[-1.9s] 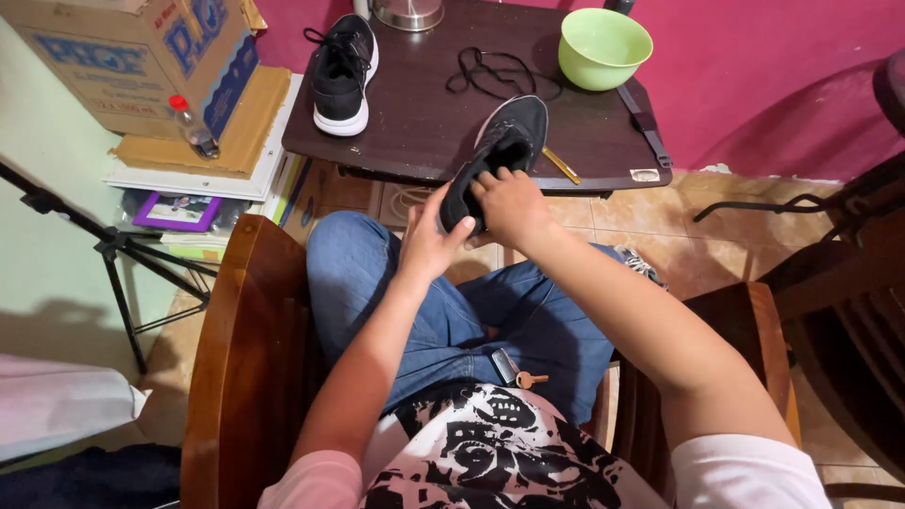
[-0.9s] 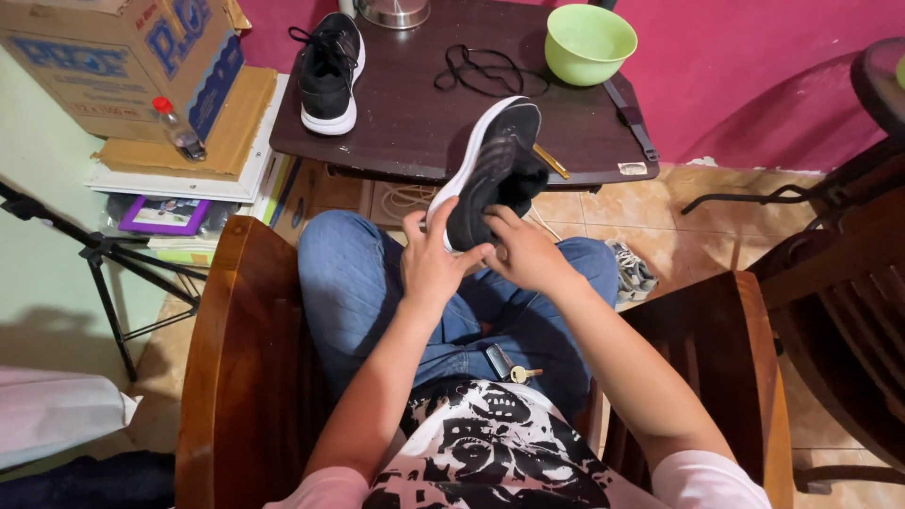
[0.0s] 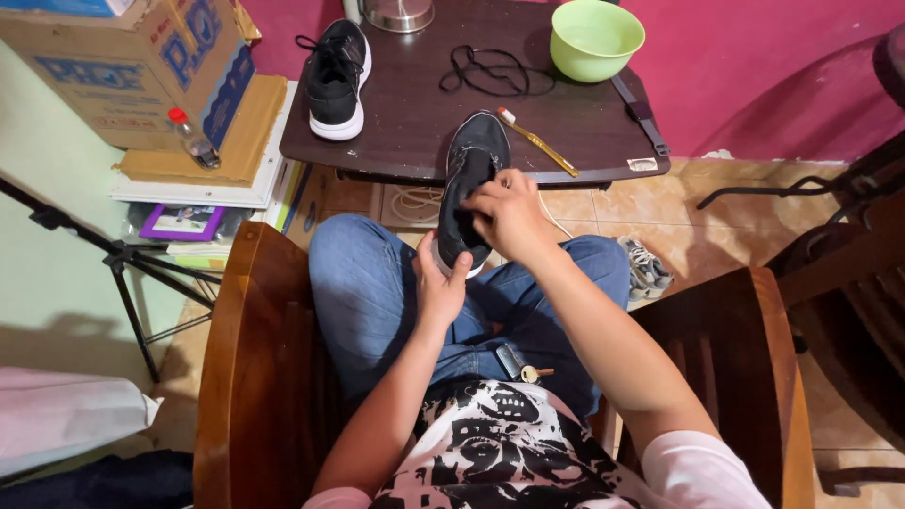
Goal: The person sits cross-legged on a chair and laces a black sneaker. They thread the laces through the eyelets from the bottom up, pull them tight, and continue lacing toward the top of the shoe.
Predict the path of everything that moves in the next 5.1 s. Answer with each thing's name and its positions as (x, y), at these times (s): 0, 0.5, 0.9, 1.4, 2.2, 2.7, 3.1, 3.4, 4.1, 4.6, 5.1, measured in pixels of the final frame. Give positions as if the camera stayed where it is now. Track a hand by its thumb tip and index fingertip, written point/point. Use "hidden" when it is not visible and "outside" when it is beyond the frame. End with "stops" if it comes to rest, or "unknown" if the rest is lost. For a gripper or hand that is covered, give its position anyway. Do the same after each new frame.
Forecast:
black sneaker with white sole: (471, 191) (471, 185) (447, 139) (456, 122) (460, 120) (460, 120) (460, 120) (460, 120) (460, 120) (466, 120) (472, 117)
black shoelace: (491, 72) (491, 72) (491, 72) (491, 72) (491, 72) (470, 67) (478, 58) (466, 54) (488, 53) (494, 47) (490, 38)
yellow toothbrush: (539, 143) (539, 143) (514, 118) (581, 23) (597, 64) stops
left hand: (470, 254)/(433, 230) (497, 261)/(438, 228) (465, 198)/(417, 168) (462, 180)/(429, 144) (458, 161)/(429, 124) (425, 145)/(406, 126) (424, 133)/(412, 122) (416, 149)/(410, 137) (421, 155)/(421, 149) (459, 66)/(428, 47) (478, 102)/(450, 45)
right hand: (475, 218)/(466, 208) (502, 199)/(499, 184) (515, 146)/(520, 121) (596, 80)/(596, 54) (530, 61)/(533, 40) (497, 43)/(498, 24) (507, 4)/(509, 5) (481, 53)/(479, 59) (505, 107)/(499, 102) (496, 81)/(496, 72) (509, 66)/(509, 51)

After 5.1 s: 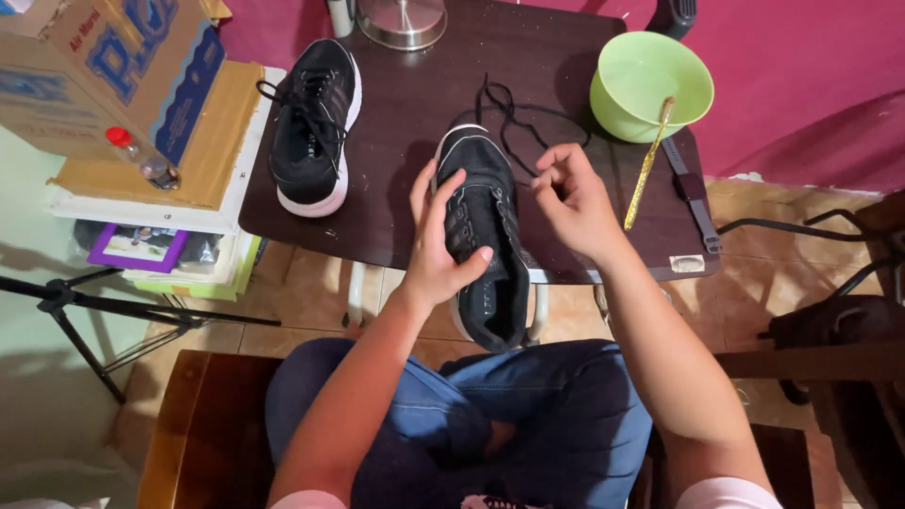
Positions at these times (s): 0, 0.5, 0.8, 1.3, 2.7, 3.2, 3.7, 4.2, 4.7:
black shoelace: (515, 116) (508, 120) (505, 117) (505, 118) (490, 136) (491, 227) (500, 155) (505, 117) (499, 114)
left hand: (494, 254)/(461, 171) (497, 267)/(465, 186) (509, 281)/(476, 195) (502, 260)/(462, 191) (501, 250)/(454, 186) (490, 245)/(453, 187) (498, 246)/(456, 183) (496, 253)/(459, 185) (500, 260)/(460, 190)
right hand: (539, 183)/(541, 166) (519, 196)/(520, 167) (510, 207)/(510, 168) (498, 230)/(499, 189) (536, 211)/(545, 207) (709, 476)/(733, 454) unknown

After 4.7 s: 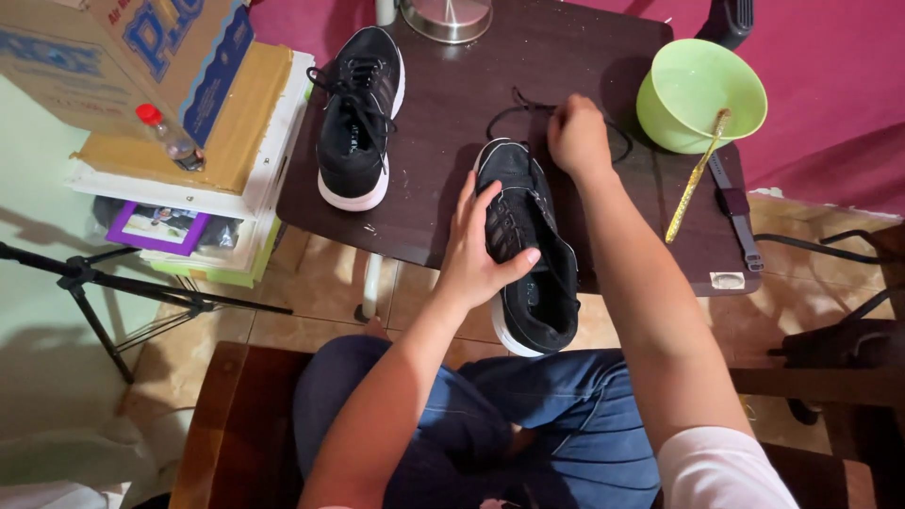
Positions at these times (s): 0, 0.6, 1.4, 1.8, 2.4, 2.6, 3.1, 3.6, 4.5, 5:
black shoelace: (532, 109) (509, 109) (519, 123) (516, 122) (520, 122) (520, 122) (529, 123) (549, 131) (540, 158) hidden
left hand: (537, 259)/(498, 184) (524, 249)/(475, 176) (546, 277)/(495, 190) (545, 285)/(494, 182) (543, 286)/(492, 174) (540, 284)/(496, 178) (535, 273)/(486, 178) (520, 259)/(480, 181) (514, 249)/(475, 175) (507, 232)/(470, 170)
right hand: (555, 118)/(562, 115) (527, 150)/(511, 145) (533, 175)/(529, 170) (520, 180)/(529, 171) (523, 187)/(530, 176) (521, 187)/(523, 175) (516, 210)/(522, 205) (492, 208)/(490, 198) (573, 302)/(588, 303) unknown

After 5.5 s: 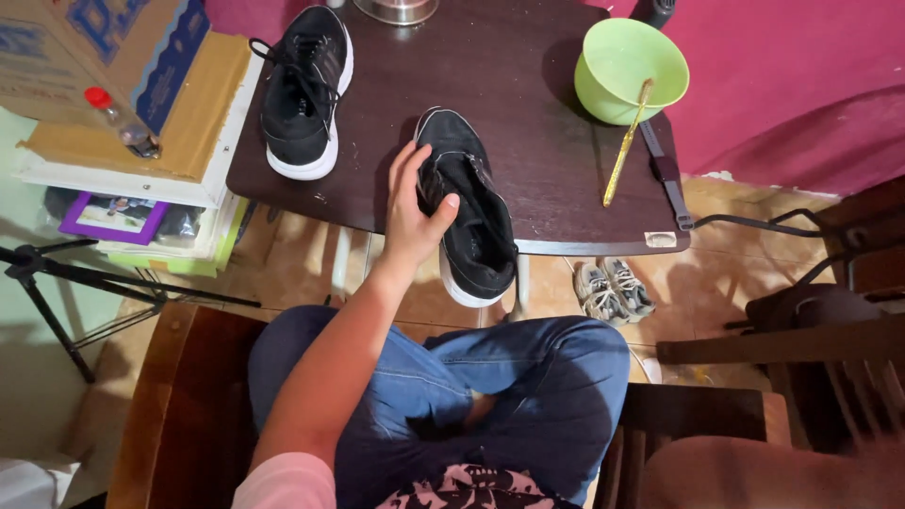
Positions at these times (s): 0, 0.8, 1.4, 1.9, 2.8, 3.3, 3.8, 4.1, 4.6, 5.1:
black sneaker with white sole: (465, 204) (444, 163) (444, 163) (444, 163) (444, 163) (444, 163) (452, 167) (440, 168) (463, 207) (464, 215)
black shoelace: hidden (484, 260) (484, 260) (504, 239) (503, 246) (502, 253) (550, 256) (545, 258) (514, 292) (507, 299)
left hand: (458, 199)/(428, 144) (454, 290)/(441, 272) (436, 333)/(444, 334) (458, 306)/(476, 286) (499, 295)/(489, 288) (519, 348)/(518, 331) (485, 231)/(472, 210) (491, 231)/(469, 213) (499, 293)/(487, 273) (434, 166)/(430, 167)

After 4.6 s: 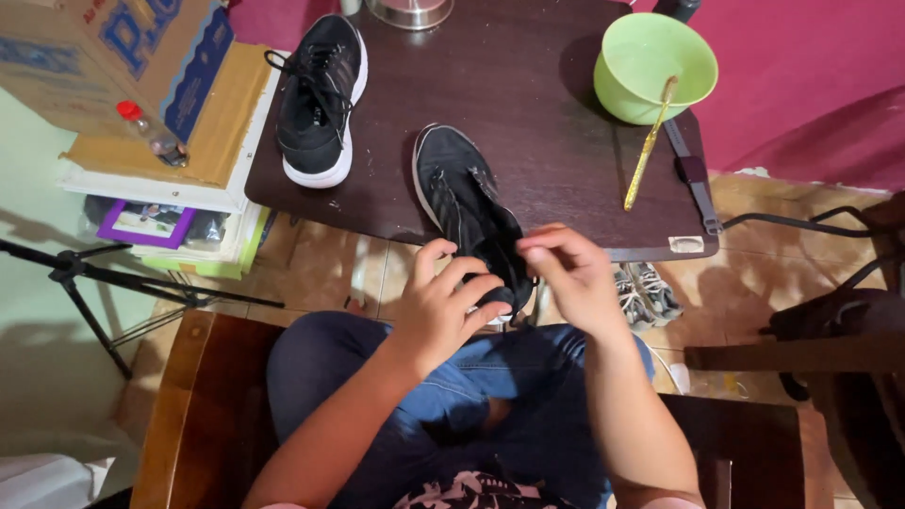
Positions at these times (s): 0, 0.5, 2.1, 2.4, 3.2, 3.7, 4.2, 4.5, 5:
black sneaker with white sole: (471, 216) (475, 223) (474, 218) (468, 221) (471, 247) (479, 243) (470, 233) (473, 217) (472, 213)
black shoelace: (525, 303) (518, 310) (509, 308) (529, 294) (546, 404) outside (525, 331) (528, 311) (510, 307)
left hand: (509, 304)/(498, 283) (446, 173)/(441, 173) (461, 147)/(443, 119) (477, 280)/(422, 234) (478, 266)/(435, 247) (477, 250)/(442, 228) (438, 193)/(427, 183) (449, 165)/(442, 167) (470, 124)/(453, 112)
right hand: (537, 248)/(530, 241) (499, 250)/(495, 245) (488, 232)/(485, 226) (535, 244)/(531, 233) unknown

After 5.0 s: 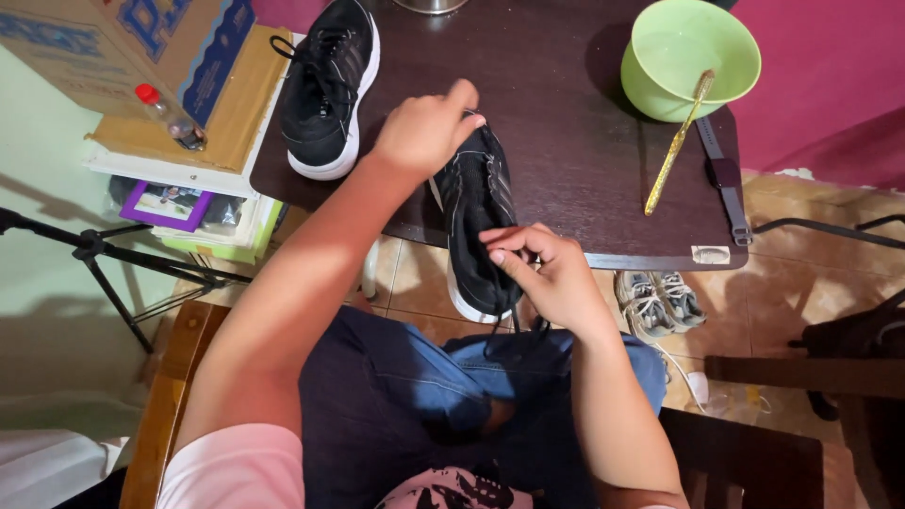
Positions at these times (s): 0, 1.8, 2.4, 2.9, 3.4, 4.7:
black sneaker with white sole: (475, 216) (471, 284) (464, 310) (470, 292) (476, 297) (488, 329)
black shoelace: (506, 322) outside outside outside outside (520, 452)
left hand: (478, 119)/(462, 106) (485, 314)/(449, 273) (486, 327)/(445, 279) (497, 303)/(450, 276) (482, 315)/(447, 267) outside/(519, 506)
right hand: (493, 253)/(491, 257) outside outside unknown

